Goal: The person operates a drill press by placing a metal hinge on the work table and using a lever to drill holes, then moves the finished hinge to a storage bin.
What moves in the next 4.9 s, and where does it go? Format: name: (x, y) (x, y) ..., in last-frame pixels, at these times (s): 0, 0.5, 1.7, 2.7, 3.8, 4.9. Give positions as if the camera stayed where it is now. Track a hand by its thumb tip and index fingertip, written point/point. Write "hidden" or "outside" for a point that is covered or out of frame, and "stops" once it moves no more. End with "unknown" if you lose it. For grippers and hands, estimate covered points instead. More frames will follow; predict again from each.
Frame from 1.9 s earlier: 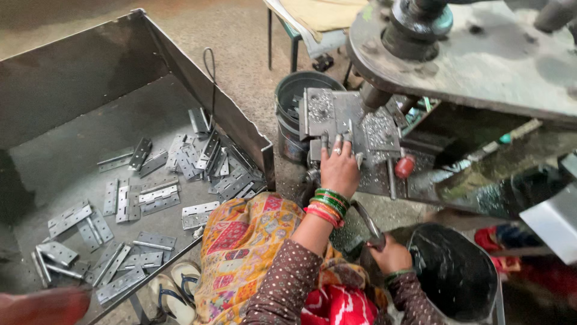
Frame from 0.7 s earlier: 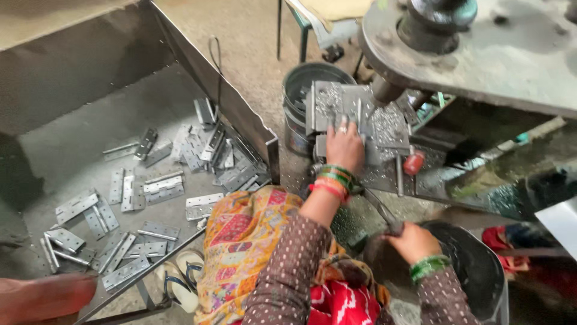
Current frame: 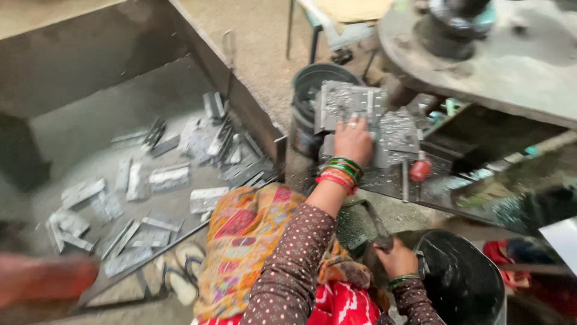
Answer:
bent metal lever handle: (375, 220) (377, 198) (385, 208) (355, 177) (382, 210) (379, 216)
steel butt hinge: (368, 107) (371, 95) stops
steel butt hinge: hidden (214, 142) (358, 131) (358, 131) (372, 129) (371, 120)
left hand: (366, 138)/(365, 137) (230, 139)/(216, 139) (337, 139)/(324, 117) (413, 244)/(417, 205) (373, 150)/(369, 136) (371, 145)/(367, 138)
right hand: (374, 245)/(392, 243) (392, 239)/(407, 242) (391, 242)/(407, 239) (419, 216)/(418, 199) (381, 237)/(399, 237) (378, 237)/(398, 232)

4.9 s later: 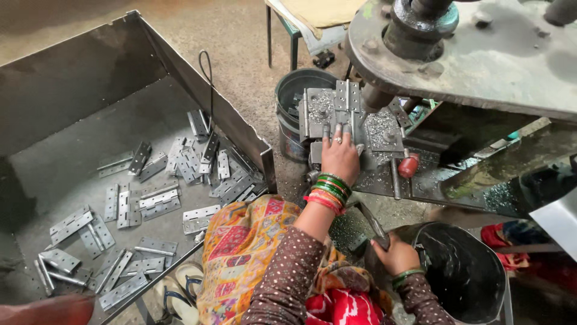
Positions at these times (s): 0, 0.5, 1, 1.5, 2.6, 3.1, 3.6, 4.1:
bent metal lever handle: (370, 219) (367, 220) (370, 220) (386, 212) (377, 213) stops
steel butt hinge: (350, 127) (348, 116) (349, 109) (371, 166) (357, 141) (353, 137) (354, 133) (352, 122)
left hand: (354, 151)/(350, 144) (353, 145)/(348, 141) (352, 137)/(350, 133) (366, 187)/(365, 169) (366, 161)/(354, 151) (356, 159)/(350, 147) (353, 155)/(350, 146) (357, 149)/(350, 152)
right hand: (372, 240)/(391, 233) (370, 242)/(389, 232) (371, 240)/(388, 235) (384, 233)/(404, 234) (382, 236)/(400, 235) (380, 233)/(400, 233) (379, 237)/(397, 237) (381, 238)/(396, 238)

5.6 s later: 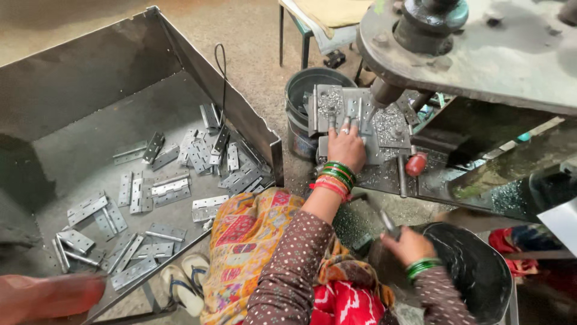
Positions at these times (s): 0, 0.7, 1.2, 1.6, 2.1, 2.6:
bent metal lever handle: (379, 212) (381, 202) (386, 202) (387, 201) (384, 207) (389, 209)
steel butt hinge: (359, 112) (371, 106) stops
steel butt hinge: (210, 207) (210, 207) (210, 207) (204, 192) (217, 173) (379, 135)
left hand: (362, 142)/(357, 142) (272, 161)/(267, 153) (205, 189)/(190, 193) (217, 187)/(195, 183) (221, 182)/(219, 168) (376, 183)/(380, 152)
right hand: (381, 236)/(401, 236) (393, 236)/(412, 242) (397, 234)/(415, 238) (399, 235)/(418, 238) (394, 236)/(410, 244) (397, 236)/(411, 237)

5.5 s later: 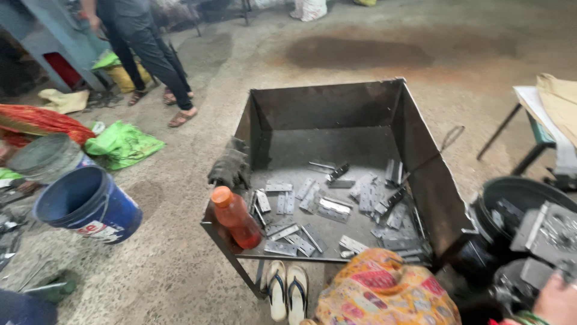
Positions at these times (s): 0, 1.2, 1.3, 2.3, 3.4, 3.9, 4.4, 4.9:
steel butt hinge: hidden (517, 226) (516, 227) (522, 214) (524, 199) (549, 265) (509, 241) (517, 231)
left hand: (471, 224)/(472, 210) (523, 262)/(515, 250) (526, 262)/(516, 250) (522, 249)/(516, 243) (529, 236)/(519, 235) (544, 281)/(557, 274) (534, 264)/(506, 225) (521, 253)/(518, 234)
right hand: (554, 276)/(565, 289) outside outside outside outside outside outside outside

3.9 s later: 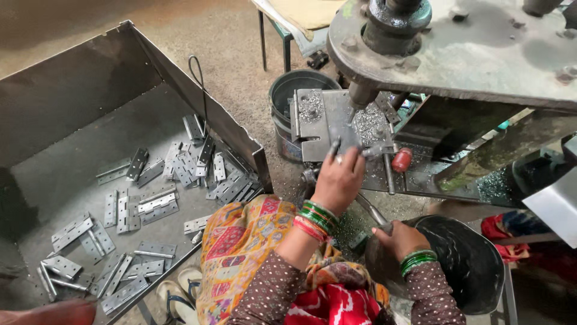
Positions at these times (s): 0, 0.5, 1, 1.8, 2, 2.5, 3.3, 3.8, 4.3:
bent metal lever handle: (371, 211) (371, 211) (367, 213) (369, 208) (365, 211) (369, 215) (373, 198) stops
steel butt hinge: (365, 152) (339, 146) (342, 134) (340, 118) (339, 111) (340, 105) stops
steel butt hinge: (233, 189) (233, 189) (233, 189) (233, 189) (233, 189) (233, 189) (220, 178) (217, 179) (208, 182)
left hand: (360, 170)/(364, 160) (352, 160)/(326, 139) (345, 154)/(340, 140) (344, 143)/(342, 141) (342, 135)/(339, 133) (348, 133)/(342, 131) (229, 188)/(222, 178) (226, 186)/(221, 179) (220, 187)/(215, 179)

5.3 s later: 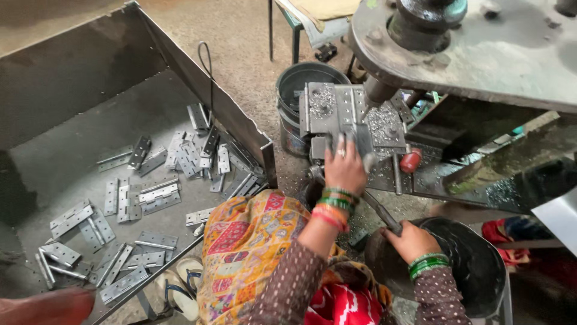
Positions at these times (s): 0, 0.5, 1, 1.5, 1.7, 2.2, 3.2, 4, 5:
bent metal lever handle: (379, 209) (376, 208) (379, 210) (378, 213) (382, 208) (377, 216) (373, 211) (367, 216) (380, 209)
steel butt hinge: (356, 140) (356, 129) (357, 127) (357, 128) (358, 133) (359, 131) (352, 117) (351, 101) (346, 139)
left hand: (364, 162)/(354, 151) (364, 149)/(353, 142) (362, 146)/(355, 141) (364, 149)/(357, 146) (363, 154)/(355, 146) (361, 151)/(354, 142) (362, 137)/(353, 132) (355, 131)/(352, 127) (364, 157)/(361, 144)
right hand: (384, 232)/(402, 234) (381, 229)/(397, 234) (382, 229)/(399, 233) (380, 231)/(394, 237) (383, 225)/(403, 228) (379, 233)/(393, 237) (378, 231)/(392, 235) (372, 239)/(386, 243) (384, 231)/(404, 237)

